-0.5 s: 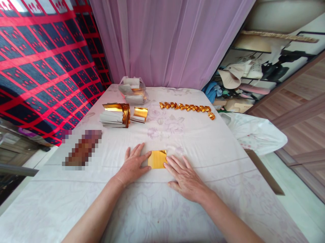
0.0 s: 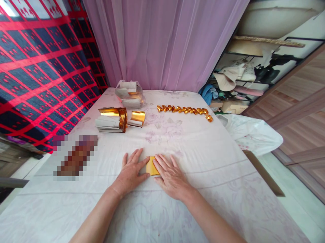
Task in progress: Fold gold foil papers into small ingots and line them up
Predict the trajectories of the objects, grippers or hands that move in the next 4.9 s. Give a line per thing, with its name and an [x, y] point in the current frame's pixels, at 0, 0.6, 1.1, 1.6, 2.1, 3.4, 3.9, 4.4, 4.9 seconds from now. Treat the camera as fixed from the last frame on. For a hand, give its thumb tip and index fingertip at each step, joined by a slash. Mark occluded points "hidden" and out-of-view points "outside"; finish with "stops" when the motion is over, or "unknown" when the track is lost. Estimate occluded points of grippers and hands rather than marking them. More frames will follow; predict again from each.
left hand: [145, 173]/[150, 158] [147, 172]/[150, 157] [146, 172]/[149, 157] [155, 179]/[160, 175] [151, 183]/[153, 177] [155, 173]/[161, 165] [155, 172]/[160, 164] [153, 172]/[160, 163] [151, 172]/[159, 162]
right hand: [153, 177]/[151, 160] [157, 187]/[153, 169] [166, 186]/[161, 171] [165, 186]/[161, 170] [166, 185]/[162, 171] [163, 170]/[159, 159] [163, 174]/[161, 174] [169, 177]/[164, 179] [162, 181]/[158, 178]

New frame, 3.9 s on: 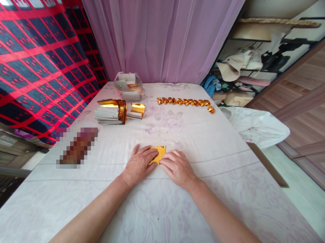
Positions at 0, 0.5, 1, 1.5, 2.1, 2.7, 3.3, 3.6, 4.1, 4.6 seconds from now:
left hand: [155, 162]/[160, 154] [153, 162]/[159, 154] [151, 161]/[158, 152] [149, 162]/[158, 153] [145, 161]/[151, 160] [152, 164]/[151, 162] [151, 160]/[150, 162] [150, 158]/[146, 160] [149, 157]/[146, 159] [148, 154]/[146, 158]
right hand: [163, 163]/[160, 164] [168, 166]/[164, 168] [161, 170]/[158, 168] [168, 167]/[165, 168] [169, 164]/[167, 168] [166, 164]/[163, 162] [165, 160]/[165, 162] [165, 157]/[165, 160] stops

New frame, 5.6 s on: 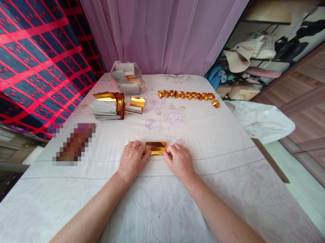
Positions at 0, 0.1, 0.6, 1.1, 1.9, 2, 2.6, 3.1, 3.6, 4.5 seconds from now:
left hand: [148, 151]/[144, 156] [148, 151]/[144, 156] [148, 151]/[144, 156] [148, 151]/[144, 156] [149, 151]/[148, 152] [150, 152]/[148, 152] [151, 152]/[148, 153] [152, 152]/[148, 153] [157, 149]/[148, 151] [149, 151]/[149, 152]
right hand: [166, 151]/[168, 155] [166, 151]/[168, 155] [166, 151]/[168, 156] [166, 151]/[168, 155] [165, 150]/[165, 152] [165, 150]/[165, 152] [158, 151]/[163, 150] [166, 151]/[167, 151] [165, 151]/[165, 152] [162, 155]/[161, 150]

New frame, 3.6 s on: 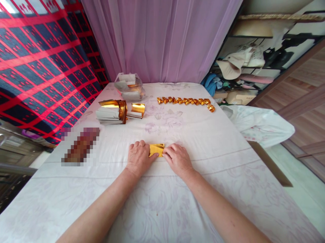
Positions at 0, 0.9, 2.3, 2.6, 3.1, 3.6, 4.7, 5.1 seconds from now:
left hand: [156, 152]/[148, 154] [148, 153]/[149, 154] [148, 153]/[149, 154] [151, 155]/[149, 154] [147, 155]/[146, 152] stops
right hand: [164, 153]/[164, 154] [161, 157]/[159, 152] [161, 168]/[156, 156] [168, 168]/[163, 157] [167, 167]/[163, 157] [169, 160]/[165, 156] [165, 157]/[164, 157] [166, 157]/[162, 155]

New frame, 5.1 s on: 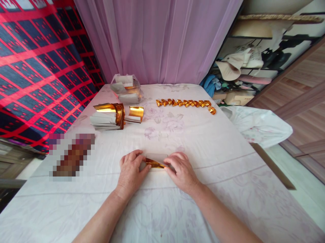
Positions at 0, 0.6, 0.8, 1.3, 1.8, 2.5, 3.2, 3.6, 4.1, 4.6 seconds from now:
left hand: [147, 164]/[146, 161] [147, 163]/[148, 152] [147, 164]/[147, 152] [146, 163]/[146, 152] [141, 165]/[147, 161] [144, 169]/[151, 162] [152, 165]/[150, 166] [150, 162]/[148, 163] [148, 162]/[146, 149] [149, 162]/[146, 152]
right hand: [168, 165]/[164, 164] [167, 165]/[163, 155] [166, 164]/[162, 154] [166, 162]/[165, 152] [171, 161]/[165, 162] [171, 170]/[165, 169] [167, 162]/[164, 160] [166, 160]/[164, 150] [166, 162]/[161, 152] [166, 162]/[164, 152]

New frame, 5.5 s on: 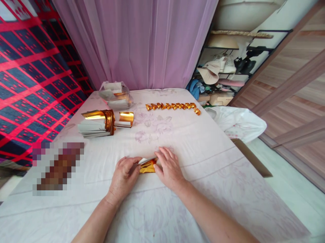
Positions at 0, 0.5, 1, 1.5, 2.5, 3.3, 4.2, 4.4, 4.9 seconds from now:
left hand: [138, 166]/[141, 160] [140, 161]/[138, 152] [145, 155]/[144, 159] [143, 159]/[143, 158] [143, 160]/[141, 163] [143, 161]/[142, 161] [146, 167]/[145, 161] [147, 171]/[145, 161] [147, 175]/[145, 161]
right hand: [156, 164]/[154, 154] [157, 161]/[155, 162] [160, 157]/[157, 156] [161, 156]/[158, 158] [159, 156]/[158, 159] [160, 156]/[159, 158] [157, 165]/[158, 158] [157, 167]/[158, 158] [158, 174]/[158, 158]

